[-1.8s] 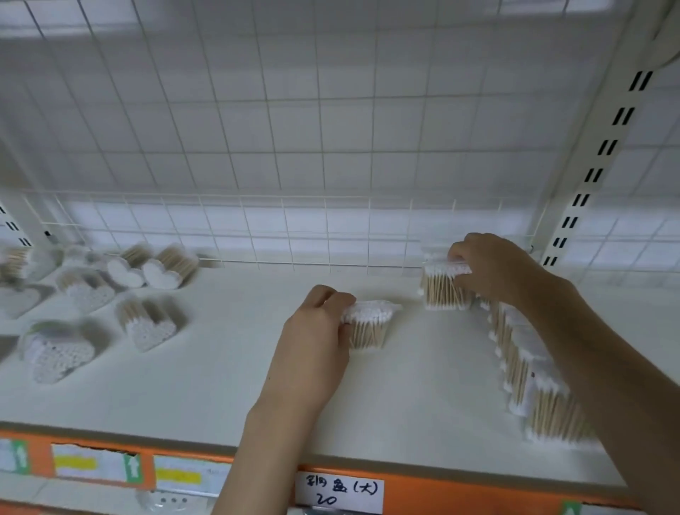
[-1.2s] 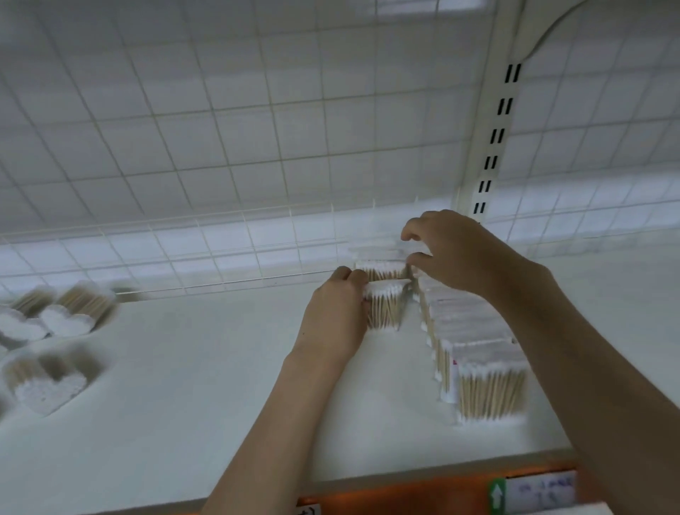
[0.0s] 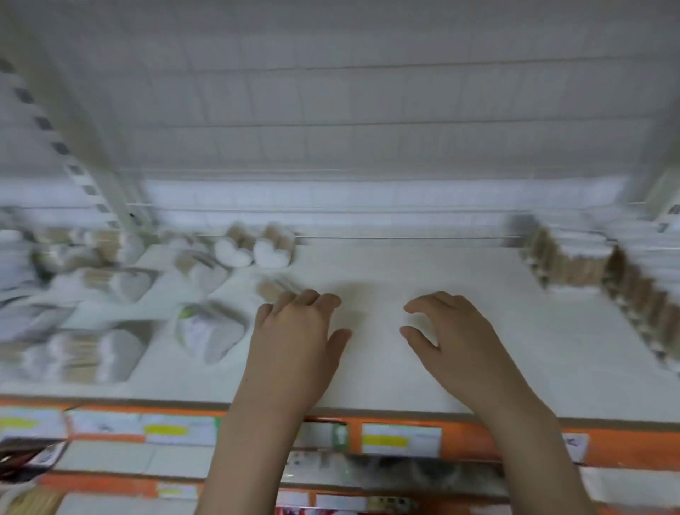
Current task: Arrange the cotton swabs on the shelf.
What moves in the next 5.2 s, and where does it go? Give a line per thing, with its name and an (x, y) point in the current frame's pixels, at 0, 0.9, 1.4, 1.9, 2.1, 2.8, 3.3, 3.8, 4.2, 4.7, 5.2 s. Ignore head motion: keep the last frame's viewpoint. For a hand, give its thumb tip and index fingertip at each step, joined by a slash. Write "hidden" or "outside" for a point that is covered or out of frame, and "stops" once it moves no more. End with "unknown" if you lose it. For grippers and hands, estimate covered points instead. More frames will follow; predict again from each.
bag of cotton swabs: hidden outside outside outside outside outside outside (155, 288) (175, 282) (254, 268) (485, 288)
bag of cotton swabs: hidden (24, 325) (24, 325) (24, 325) (24, 325) outside (97, 266) (264, 293) (268, 283) (353, 278) (568, 271)
left hand: (352, 315)/(344, 282) (73, 337)/(72, 308) outside outside outside outside outside (141, 302)/(147, 258) (168, 295)/(168, 265) (242, 273)/(246, 239) (464, 284)/(467, 260)
right hand: (401, 319)/(398, 299) (181, 310)/(185, 294) (93, 297)/(99, 280) outside/(39, 287) outside/(38, 302) outside (84, 278)/(86, 263) (259, 304)/(246, 277) (269, 296)/(279, 259) (363, 291)/(362, 262) (595, 274)/(608, 240)

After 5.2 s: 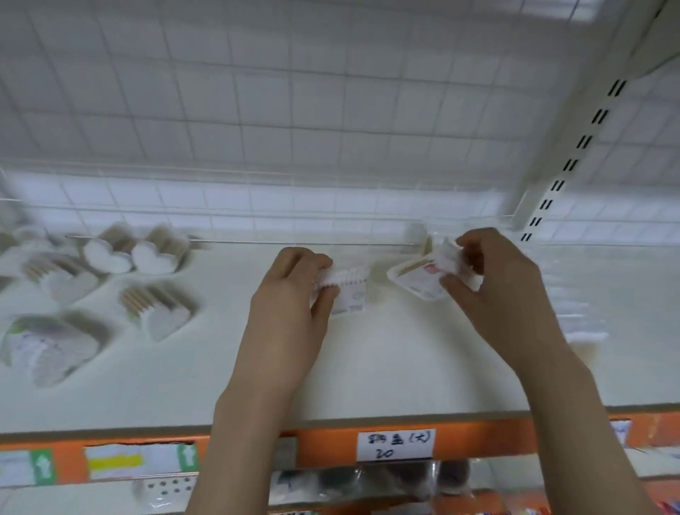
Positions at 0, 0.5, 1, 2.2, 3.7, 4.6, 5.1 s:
bag of cotton swabs: (342, 291) (400, 302) (435, 317) (463, 298) stops
bag of cotton swabs: (427, 274) (464, 278) (460, 285) hidden hidden hidden hidden
left hand: (326, 288)/(329, 263) (388, 298)/(388, 273) (424, 313)/(423, 291) (420, 296)/(410, 259) outside outside outside
right hand: (445, 277)/(454, 245) (480, 267)/(463, 253) (473, 267)/(458, 237) (457, 289)/(448, 265) outside outside outside

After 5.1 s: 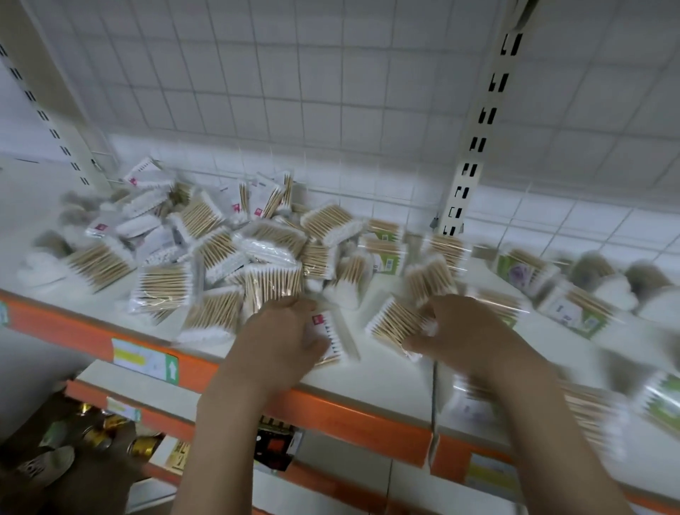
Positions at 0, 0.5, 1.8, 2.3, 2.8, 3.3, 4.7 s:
bag of cotton swabs: (322, 338) (329, 336) outside outside outside outside outside
bag of cotton swabs: (397, 326) (398, 326) outside outside outside outside outside
left hand: (329, 331)/(320, 297) (337, 341)/(335, 289) outside outside outside outside outside
right hand: (401, 337)/(418, 324) (392, 343)/(416, 315) outside outside outside outside outside

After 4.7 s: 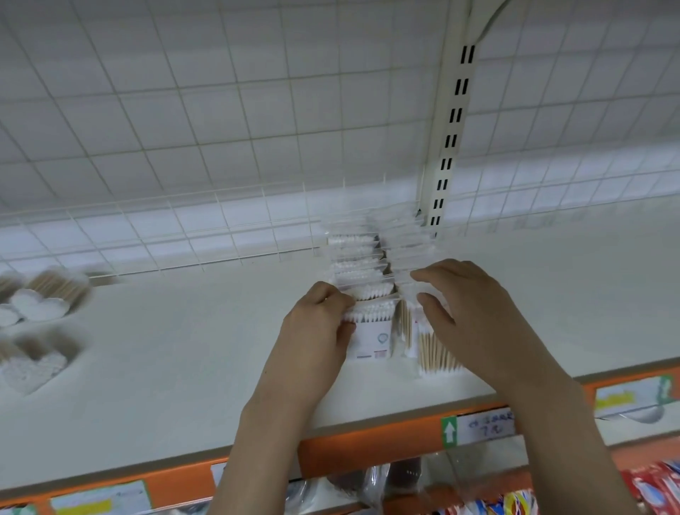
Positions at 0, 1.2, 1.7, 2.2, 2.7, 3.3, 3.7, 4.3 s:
left hand: (344, 326)/(353, 307) outside outside outside outside outside outside outside
right hand: (422, 293)/(410, 273) outside outside outside outside outside outside outside

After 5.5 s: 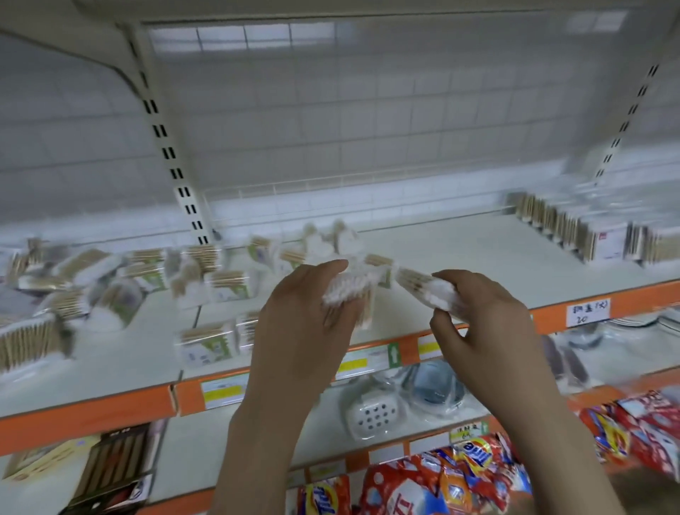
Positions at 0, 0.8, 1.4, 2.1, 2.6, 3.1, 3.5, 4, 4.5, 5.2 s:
bag of cotton swabs: (352, 287) (401, 224) (496, 226) (630, 242) (631, 248) (621, 235) (564, 210) (529, 198) (534, 196) (563, 184)
bag of cotton swabs: (429, 291) (463, 245) (527, 241) (634, 244) (617, 250) (619, 249) (619, 249) (619, 249) (619, 249) hidden
left hand: (357, 298)/(349, 257) (399, 234)/(399, 212) (482, 239)/(477, 218) (596, 252)/(596, 238) (596, 254)/(589, 239) (581, 238)/(574, 222) (534, 207)/(523, 198) (503, 193)/(494, 192) (500, 195)/(496, 188) (509, 226)/(494, 216)
right hand: (439, 315)/(428, 283) (470, 260)/(460, 238) (539, 253)/(524, 233) (636, 245)/(635, 231) (619, 237)/(603, 222) (637, 213)/(620, 201) (605, 197)/(588, 191) (593, 196)/(576, 191) (592, 198)/(577, 193) (544, 215)/(527, 211)

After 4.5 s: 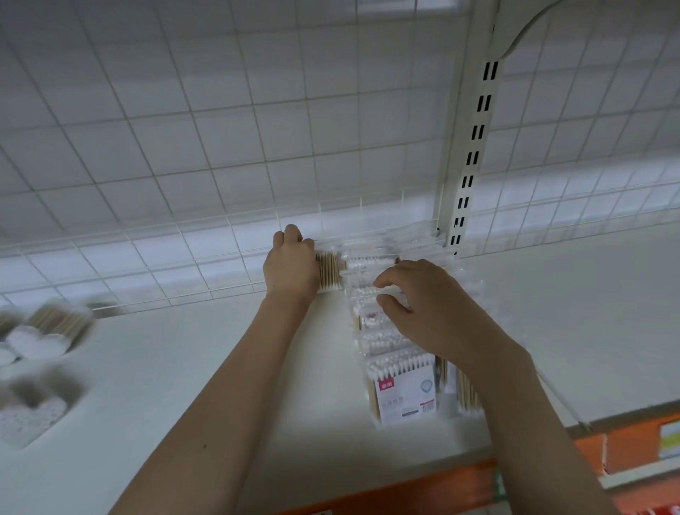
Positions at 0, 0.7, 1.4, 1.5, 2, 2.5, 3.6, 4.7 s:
left hand: (303, 259)/(305, 245) (229, 338)/(225, 315) outside outside outside outside outside outside
right hand: (379, 287)/(370, 273) (246, 337)/(237, 321) outside outside outside outside outside outside

